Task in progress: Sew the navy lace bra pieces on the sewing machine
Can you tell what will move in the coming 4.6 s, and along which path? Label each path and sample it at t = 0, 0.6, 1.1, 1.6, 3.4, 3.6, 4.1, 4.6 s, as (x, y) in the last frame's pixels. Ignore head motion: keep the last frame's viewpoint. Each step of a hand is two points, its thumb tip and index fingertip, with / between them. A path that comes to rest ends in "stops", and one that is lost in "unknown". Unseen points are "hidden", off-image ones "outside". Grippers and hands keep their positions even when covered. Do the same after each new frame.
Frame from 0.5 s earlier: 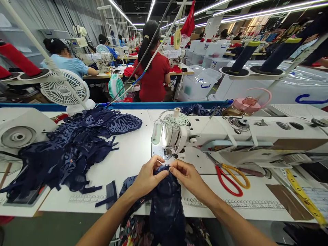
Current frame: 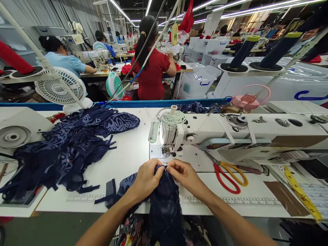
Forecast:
navy lace bra: (162, 196) (157, 184) (148, 177) (146, 178) (147, 173) (147, 173) (147, 172) (146, 171)
left hand: (162, 164)/(162, 169) (161, 155)/(159, 155) (160, 168)/(165, 162) (160, 171)/(165, 164) (159, 162)/(163, 161) (158, 162)/(163, 161) (156, 158)/(163, 158) (158, 159)/(162, 157)
right hand: (167, 165)/(167, 170) (168, 162)/(164, 160) (169, 159)/(166, 158) (168, 158)/(167, 162) (179, 160)/(168, 160) (178, 160)/(169, 161) stops

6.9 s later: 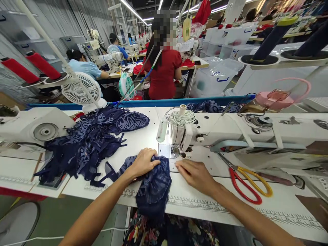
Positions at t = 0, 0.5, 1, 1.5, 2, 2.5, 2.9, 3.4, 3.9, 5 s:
navy lace bra: (150, 183) (169, 190) (183, 194) (183, 193) (183, 193) (182, 192) (178, 189) (173, 199) (175, 198) (155, 179)
left hand: (160, 158)/(157, 157) (173, 170)/(170, 172) (182, 180)/(179, 183) (184, 181)/(182, 183) (185, 179)/(181, 180) (182, 174)/(179, 176) (177, 170)/(175, 173) (175, 170)/(175, 172) (176, 174)/(177, 176) (170, 166)/(173, 160)
right hand: (179, 165)/(176, 167) (183, 176)/(185, 184) (190, 184)/(184, 177) (185, 182)/(186, 184) (185, 179)/(186, 181) (184, 173)/(185, 178) (186, 176)/(185, 178) (179, 183)/(172, 180) (178, 169)/(179, 175) (179, 160)/(173, 156)

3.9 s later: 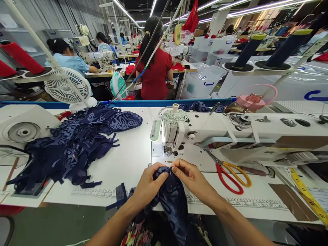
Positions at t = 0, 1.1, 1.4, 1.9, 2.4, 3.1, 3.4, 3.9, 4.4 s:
navy lace bra: (169, 195) (148, 178) (148, 177) stops
left hand: (170, 172)/(170, 174) (163, 165)/(166, 159) (162, 162)/(166, 157) (162, 158)/(164, 158) (161, 157)/(164, 155) stops
right hand: (172, 167)/(173, 173) (172, 159)/(166, 155) (174, 159)/(167, 157) (176, 159)/(167, 159) (178, 161)/(169, 159) (180, 155)/(178, 158) (185, 153)/(180, 157) (185, 151)/(179, 152) (184, 152)/(179, 154)

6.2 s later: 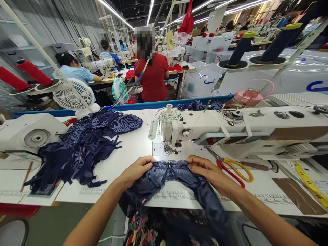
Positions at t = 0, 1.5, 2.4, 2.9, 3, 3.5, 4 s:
navy lace bra: (168, 178) (176, 185) stops
left hand: (157, 163)/(157, 166) (175, 168)/(171, 170) (174, 169)/(172, 171) (175, 172)/(173, 174) (175, 172)/(173, 174) (177, 176)/(173, 176) (174, 174)/(172, 174)
right hand: (187, 165)/(188, 169) (178, 172)/(178, 173) (176, 171)/(177, 173) (177, 174)/(180, 176) stops

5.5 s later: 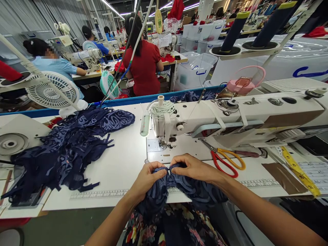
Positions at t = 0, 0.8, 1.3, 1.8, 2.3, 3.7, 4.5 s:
navy lace bra: (171, 182) (171, 183) (169, 177) (167, 175) (165, 176) (164, 167) (166, 164)
left hand: (169, 171)/(167, 172) (169, 170)/(168, 172) (158, 166)/(159, 157) (167, 194)/(168, 173) (176, 200)/(170, 175) (164, 172)/(166, 160) (169, 170)/(167, 159)
right hand: (171, 170)/(173, 172) (170, 171)/(173, 173) (176, 163)/(169, 160) (177, 166)/(172, 167) (160, 158)/(163, 160) (176, 165)/(166, 164) (172, 160)/(166, 158)

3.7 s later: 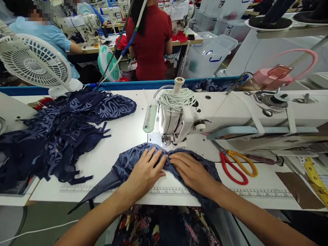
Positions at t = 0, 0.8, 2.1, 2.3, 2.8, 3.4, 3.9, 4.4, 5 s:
navy lace bra: (167, 167) (168, 163) (168, 163) (168, 163) (168, 164) (167, 177) (160, 245) (158, 242) (171, 201)
left hand: (165, 173)/(169, 160) (172, 171)/(170, 158) (171, 171)/(171, 156) (171, 171)/(171, 156) (170, 170)/(168, 156) (165, 162)/(163, 159) (143, 197)/(144, 195) (145, 196)/(146, 195) (164, 169)/(161, 175)
right hand: (181, 167)/(169, 164) (176, 160)/(169, 156) (177, 158)/(168, 151) (177, 158)/(169, 152) (178, 154)/(173, 152) (180, 170)/(177, 170) (207, 151)/(200, 147) (212, 139)/(204, 140) (178, 193)/(184, 203)

